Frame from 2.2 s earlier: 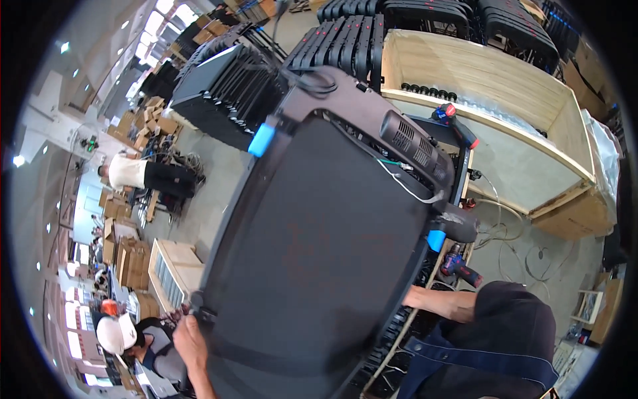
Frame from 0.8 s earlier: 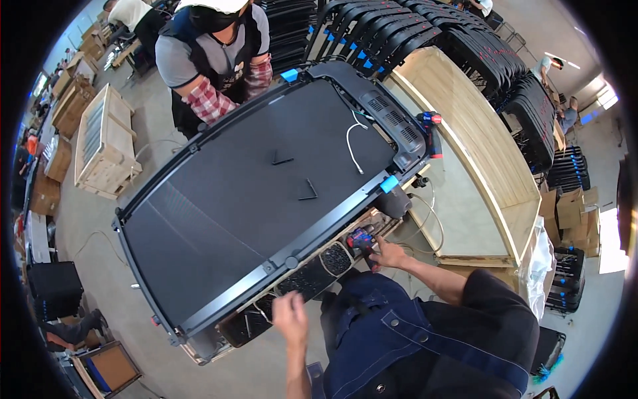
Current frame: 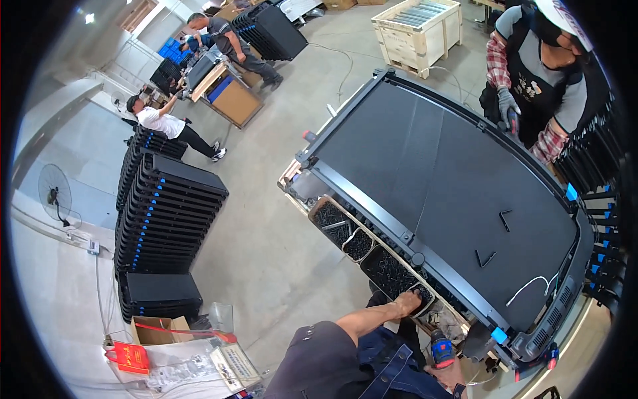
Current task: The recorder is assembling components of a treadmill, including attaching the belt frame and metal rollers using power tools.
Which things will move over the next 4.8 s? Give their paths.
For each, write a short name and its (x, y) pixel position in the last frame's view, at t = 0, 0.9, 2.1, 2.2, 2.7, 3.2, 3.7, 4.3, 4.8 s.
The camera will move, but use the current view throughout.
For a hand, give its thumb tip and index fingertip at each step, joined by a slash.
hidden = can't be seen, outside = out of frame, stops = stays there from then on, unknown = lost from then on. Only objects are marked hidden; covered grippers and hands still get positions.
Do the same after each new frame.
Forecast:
blue and red cordless drill: (443, 351) (450, 322) (410, 289) (412, 290) (424, 304) (475, 351) (504, 347) (509, 341) (501, 337)
small black L-shaped piece: (484, 261) (484, 261) (484, 261) (484, 261) (484, 261) (484, 261) (479, 258) (469, 283) (470, 284)
small black screw: hidden (419, 296) hidden hidden hidden (467, 298) (495, 299) (497, 294) (488, 290)
left hand: (410, 301)/(412, 298) (409, 285)/(417, 287) (379, 260)/(388, 261) (381, 262)/(389, 262) (378, 269)/(386, 271) (444, 278)/(447, 270) (471, 248)/(468, 240) (467, 273)/(464, 268) (468, 279)/(466, 273)
right hand: (429, 370)/(438, 352) (432, 340)/(440, 322) (386, 310)/(402, 297) (388, 310)/(402, 300) (400, 322)/(412, 302) (447, 356)/(461, 344) (484, 356)/(496, 338) (486, 352)/(497, 332) (479, 350)/(486, 334)

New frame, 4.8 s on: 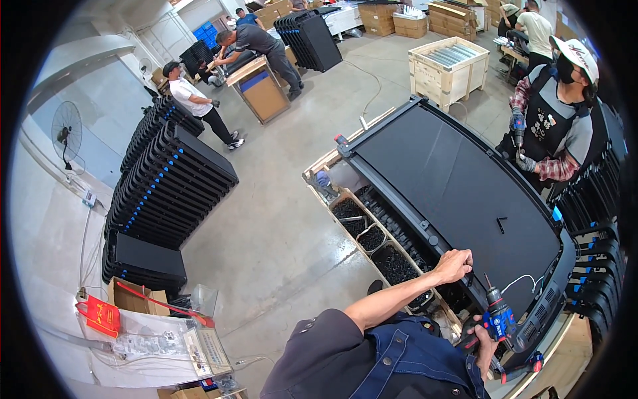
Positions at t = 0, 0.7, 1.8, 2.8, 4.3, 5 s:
blue and red cordless drill: (497, 319) (498, 322) (504, 343) (503, 317) (509, 324) (485, 326)
small black screw: (486, 276) (486, 280) (501, 300) hidden hidden hidden
left hand: (469, 268)/(468, 263) (472, 273)/(471, 268) (486, 293)/(491, 291) (487, 293)/(492, 290) (415, 299)/(415, 300) (448, 294)/(451, 295)
right hand: (479, 328)/(484, 317) (479, 328)/(483, 319) (490, 352)/(501, 342) (500, 336)/(503, 329) (493, 342)/(500, 327) (468, 343)/(475, 329)

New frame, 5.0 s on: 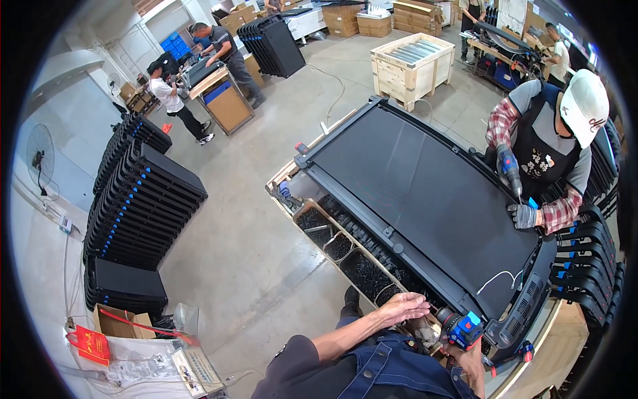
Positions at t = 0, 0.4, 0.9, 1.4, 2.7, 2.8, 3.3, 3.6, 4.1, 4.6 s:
blue and red cordless drill: (463, 329) (466, 335) (461, 353) (483, 324) (442, 344) (412, 330) (411, 320) hidden hidden hidden
left hand: (420, 299)/(424, 300) (431, 301)/(433, 306) (444, 308)/(443, 313) (461, 315)/(464, 324) (411, 273)/(405, 253) (396, 260)/(391, 246) (393, 257)/(395, 251) (386, 251)/(391, 231) (378, 237)/(378, 233) (377, 237)/(377, 234)
right hand: (446, 348)/(452, 332) (448, 354)/(457, 338) (448, 361)/(458, 352) (479, 339)/(486, 331) (444, 360)/(448, 346) (406, 346)/(418, 341) (405, 328)/(424, 332) (404, 328)/(416, 324) (428, 286)/(416, 286) (419, 280)/(413, 282)

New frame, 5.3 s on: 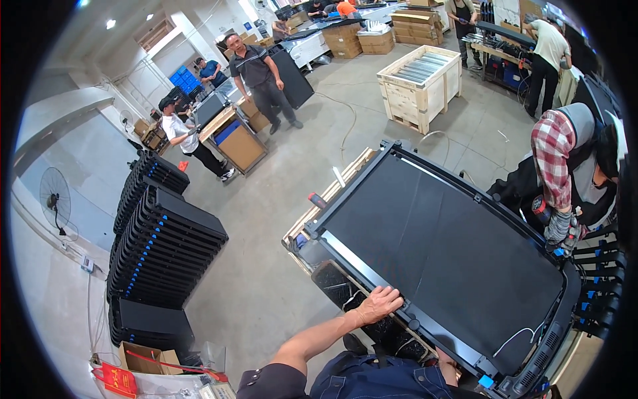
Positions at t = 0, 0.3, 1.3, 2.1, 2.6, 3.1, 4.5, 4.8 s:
black treadmill base with motor cover: (449, 259) (447, 259) (404, 256) (327, 259) (245, 254) (258, 198) (239, 151) (237, 144)
left hand: (396, 306)/(396, 302) (397, 306)/(399, 303) (422, 308)/(420, 277) (194, 290)/(182, 273) (142, 219)/(139, 208) (176, 156)/(186, 145) (210, 160)/(213, 160) (207, 153)/(211, 151)
right hand: (436, 341)/(437, 338) (431, 344)/(434, 340) (458, 307)/(452, 303) (435, 258)/(412, 252) (317, 275)/(298, 264) (279, 232)/(271, 228) (250, 117)/(249, 123) (251, 114)/(252, 117)

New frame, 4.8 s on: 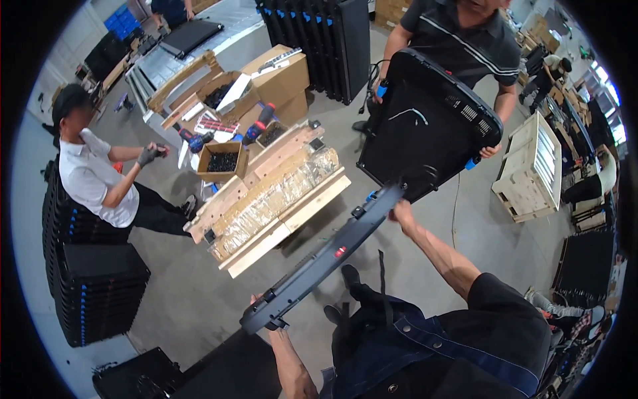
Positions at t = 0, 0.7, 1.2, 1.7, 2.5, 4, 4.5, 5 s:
left hand: (250, 303)/(259, 298) (267, 293)/(274, 293) (337, 339)/(334, 343) (420, 394)/(416, 392) (470, 393)/(466, 394) outside outside outside
right hand: (388, 198)/(386, 204) (341, 291)/(341, 257) outside/(411, 398) outside outside outside outside outside

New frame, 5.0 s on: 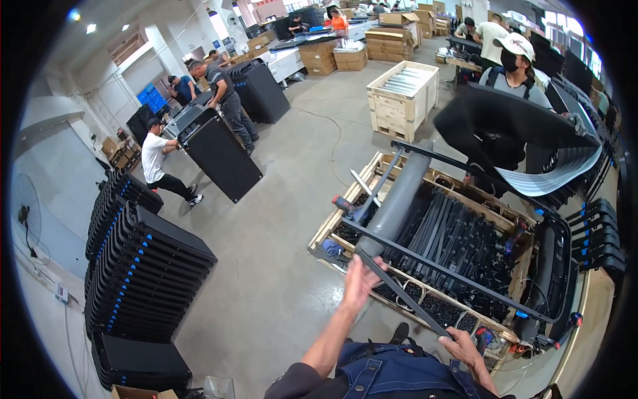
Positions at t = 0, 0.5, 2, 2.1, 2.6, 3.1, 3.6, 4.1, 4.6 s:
long flat black strip: (404, 294) (454, 274) (461, 234) (459, 238) hidden hidden hidden hidden hidden
running board with black belt: (518, 135) (518, 135) (520, 186) (514, 178) (473, 196) (477, 209) (480, 215) (460, 218) (508, 230)
left hand: (357, 256)/(370, 255) (435, 210)/(433, 210) (451, 182)/(456, 186) (450, 189)/(455, 192) (438, 235)/(437, 237) (411, 241)/(413, 248) (398, 247)/(399, 255) (380, 239)/(387, 249) (377, 226)/(380, 236)
right hand: (440, 340)/(442, 340) (464, 339)/(457, 339) (456, 244)/(462, 235) (456, 246)/(463, 237) (474, 275)/(472, 271) (548, 290)/(538, 295) (537, 302)/(529, 314) (536, 307)/(530, 311) (528, 304)/(522, 309)

